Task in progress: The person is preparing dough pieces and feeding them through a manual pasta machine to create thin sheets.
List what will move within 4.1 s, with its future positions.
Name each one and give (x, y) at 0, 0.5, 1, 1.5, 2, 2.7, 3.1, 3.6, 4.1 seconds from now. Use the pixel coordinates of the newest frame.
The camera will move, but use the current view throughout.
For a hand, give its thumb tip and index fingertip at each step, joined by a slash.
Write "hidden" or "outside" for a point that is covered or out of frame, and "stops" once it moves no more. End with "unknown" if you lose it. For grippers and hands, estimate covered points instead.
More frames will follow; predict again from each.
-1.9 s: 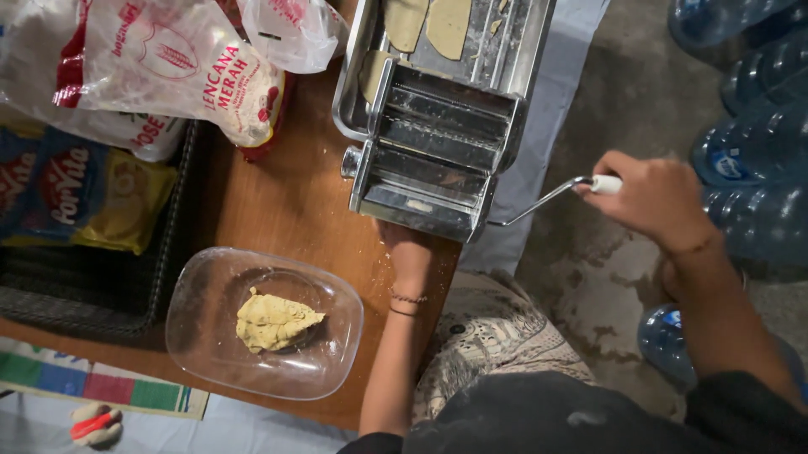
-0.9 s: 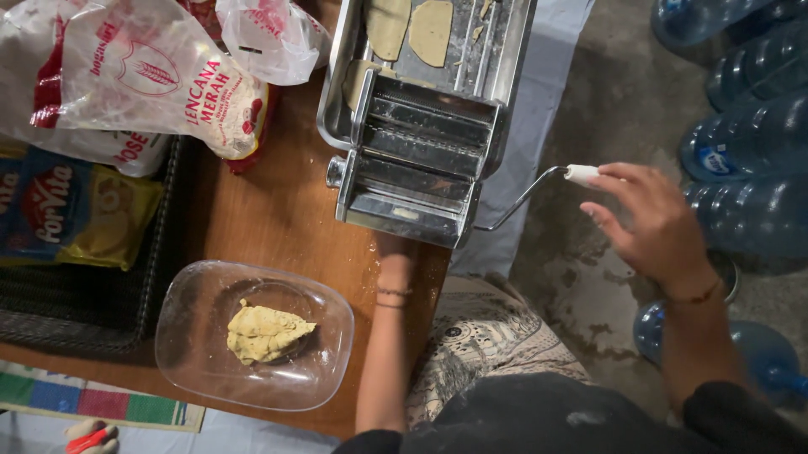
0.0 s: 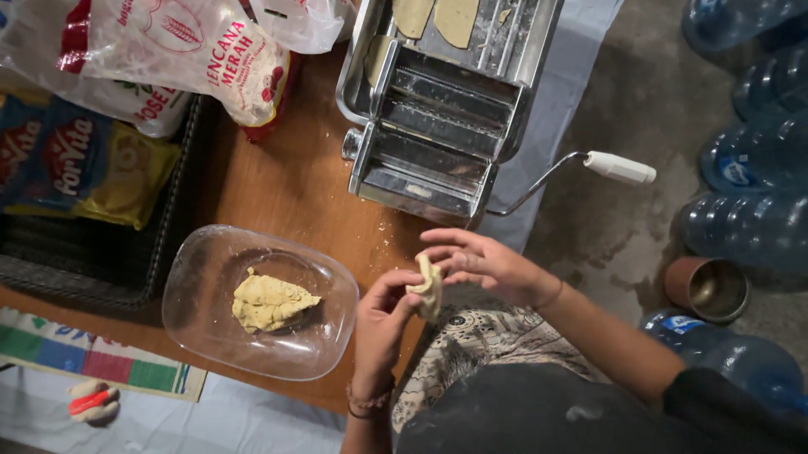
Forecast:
small flattened piece of yellow dough: (428, 285) (443, 267) (441, 256) (435, 261) (426, 272) (426, 275) (428, 273) (431, 272) (440, 256)
left hand: (420, 292)/(421, 281) (427, 290)/(425, 276) (424, 279)/(422, 255) (404, 270)/(416, 265) (398, 275)/(409, 272) (396, 279)/(409, 275) (415, 290)/(414, 260) (406, 308)/(403, 268) (418, 293)/(421, 271)
right hand: (453, 262)/(425, 241) (447, 256)/(446, 254) (452, 247)/(452, 244) (455, 263)/(438, 238) (438, 257)/(426, 242) (439, 258)/(429, 258) (446, 249)/(439, 255) (460, 250)/(451, 226) (465, 241)/(475, 198)

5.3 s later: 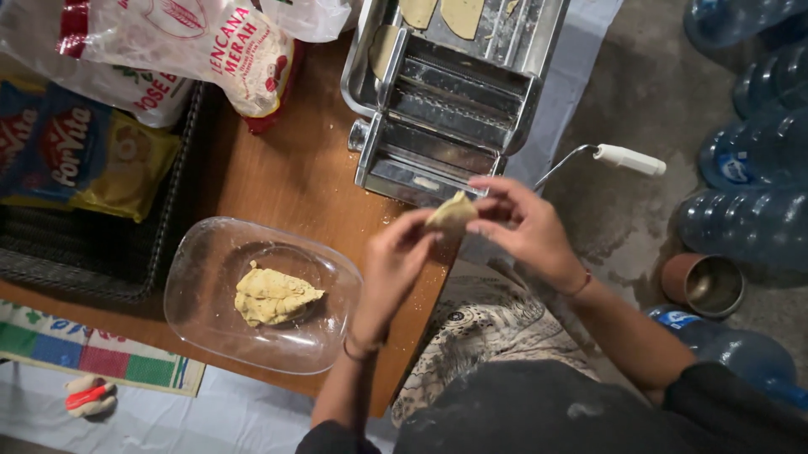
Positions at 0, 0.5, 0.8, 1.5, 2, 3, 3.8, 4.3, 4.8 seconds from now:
small flattened piece of yellow dough: (452, 216) (446, 163) (452, 166) (445, 175) (444, 174) (436, 174) stops
pasta machine crank with white grip: (602, 153) (602, 153) (602, 153) (587, 148) (513, 222) (585, 153) (517, 295) (601, 240) (592, 154)
left hand: (449, 238)/(443, 211) (425, 166)/(443, 148) (436, 178)/(448, 152) (434, 181)/(447, 165) (432, 178)/(444, 169) (392, 218)/(388, 202) (389, 202)/(416, 183) (398, 199)/(422, 174) (397, 198)/(418, 178)
right hand: (467, 231)/(471, 180) (453, 182)/(474, 136) (453, 183)/(468, 138) (559, 170)/(594, 130) (504, 256)/(514, 225) (578, 137)/(595, 155) (507, 307)/(521, 302) (584, 242)/(603, 244) (574, 152)/(601, 157)

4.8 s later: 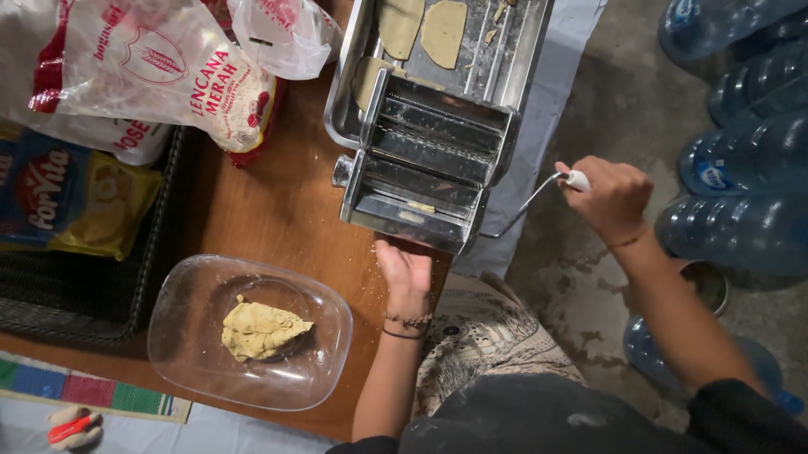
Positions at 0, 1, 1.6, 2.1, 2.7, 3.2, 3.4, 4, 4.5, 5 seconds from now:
small flattened piece of yellow dough: (420, 207) hidden (403, 291) (422, 265) (408, 271) (431, 268) (436, 267) (443, 256) (446, 255) (437, 232)
pasta machine crank with white grip: (571, 178) (496, 266) stops
left hand: (381, 224)/(402, 204) (403, 252)/(390, 238) (401, 319)/(388, 282) (408, 311)/(395, 270) (412, 293)/(408, 258) (436, 293)/(394, 246) (440, 293)/(411, 253) (430, 272)/(438, 263) (451, 278)/(439, 248) (455, 273)/(450, 247)
right hand: (553, 176)/(579, 181) (491, 299)/(495, 272) (432, 285)/(401, 293) (452, 248)/(434, 222) (424, 325)/(434, 270) (453, 287)/(447, 227) (454, 288)/(440, 251) (454, 267)/(444, 230) (454, 273)/(448, 250) (450, 271)/(443, 256)

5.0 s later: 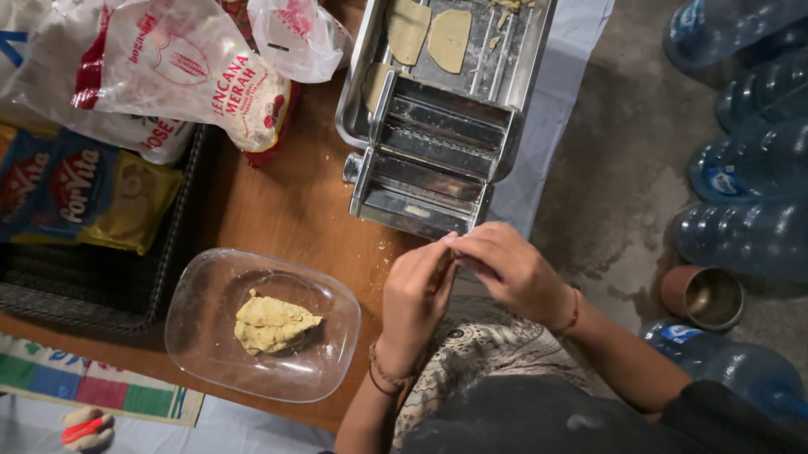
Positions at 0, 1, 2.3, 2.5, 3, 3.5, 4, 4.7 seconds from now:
small flattened piece of yellow dough: (443, 224) (427, 181) (426, 200) (426, 203) (427, 200) (428, 196) (430, 196) (417, 194)
pasta machine crank with white grip: (502, 261) (502, 261) (550, 316) (583, 265) (555, 173) (513, 224) (511, 314) (586, 184)
left hand: (459, 263)/(455, 236) (422, 192)/(432, 175) (417, 209)/(426, 187) (420, 211)/(423, 196) (415, 209)/(425, 195) (419, 208)/(428, 188) (423, 203)/(426, 188) (386, 246)/(388, 228)
right hand: (454, 258)/(447, 243) (504, 249)/(512, 215) (541, 321)/(544, 312) (572, 262)/(580, 258) (552, 161)/(566, 172) (515, 235)/(521, 222) (506, 322)/(519, 315) (589, 165)/(602, 183)

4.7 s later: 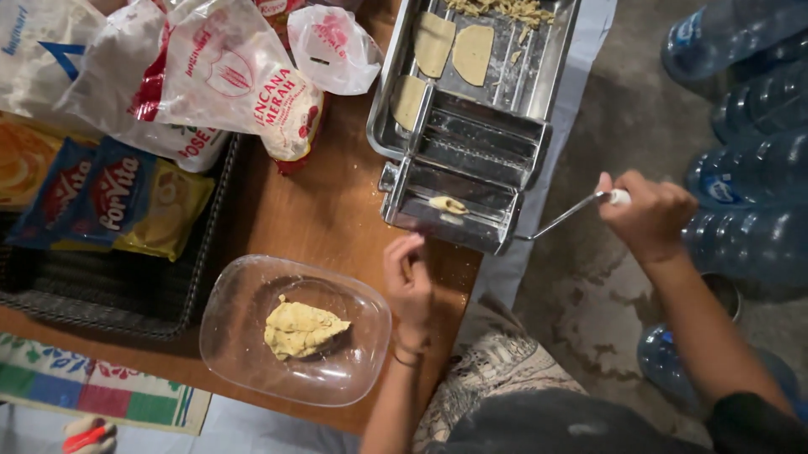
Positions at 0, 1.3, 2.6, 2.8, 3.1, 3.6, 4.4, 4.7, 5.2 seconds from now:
small flattened piece of yellow dough: (447, 204) (447, 204) (424, 255) (424, 268) (453, 300) (443, 299) (467, 240) (472, 205) (471, 208)
pasta machine crank with white grip: (611, 197) (544, 325) (534, 226) stops
left hand: (419, 254)/(422, 237) (410, 228)/(437, 209) (424, 259)/(411, 243) (425, 279)/(413, 260) (451, 317)/(436, 286) (422, 314)/(432, 288) (468, 253)/(468, 234) (464, 217)/(478, 199) (456, 213)/(474, 204)
right hand: (610, 179)/(623, 196) (530, 333)/(546, 333) (535, 254)/(538, 224) (512, 277)/(511, 263) (471, 261)/(436, 285) (468, 298)/(445, 272) (475, 254)/(473, 236) (470, 213)/(478, 195) (531, 223)/(540, 202)

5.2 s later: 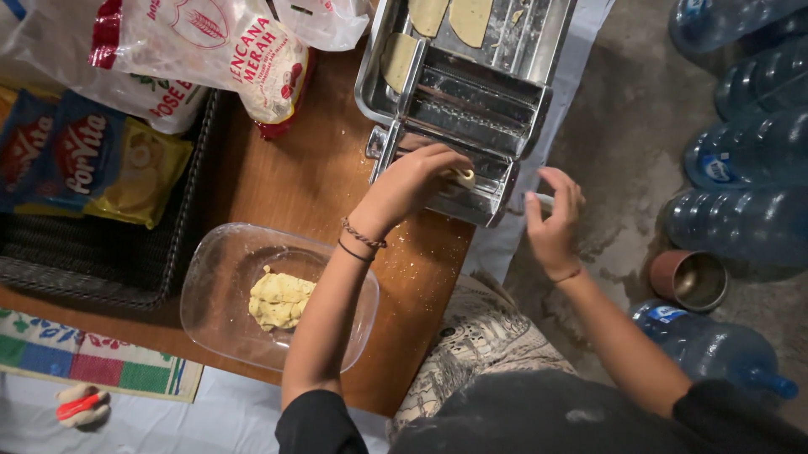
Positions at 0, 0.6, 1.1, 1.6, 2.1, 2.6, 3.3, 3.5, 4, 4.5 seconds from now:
small flattened piece of yellow dough: (465, 175) (458, 176) (455, 178) (458, 184) (452, 177) (449, 176) (445, 181) (445, 181) (445, 181) (442, 204)
pasta machine crank with white grip: (534, 201) (514, 235) (575, 281) (581, 155) (516, 236) (561, 294) (599, 159) (577, 156) (519, 218) (536, 299)
left hand: (448, 182)/(468, 172) (444, 179)/(462, 171) (444, 183)/(458, 174) (437, 192)/(459, 185) (450, 199)/(460, 182) (431, 194)/(439, 168) (405, 208)/(432, 184) (399, 198)/(429, 177) (411, 196)/(425, 178) (427, 204)/(431, 190)
right hand: (527, 194)/(537, 172) (509, 261)/(519, 237) (573, 299)/(578, 282) (582, 145)/(595, 154) (509, 248)/(511, 236) (549, 305)/(562, 297) (590, 147)/(609, 164) (570, 151)/(589, 158) (514, 227)/(517, 213) (527, 314)/(537, 307)

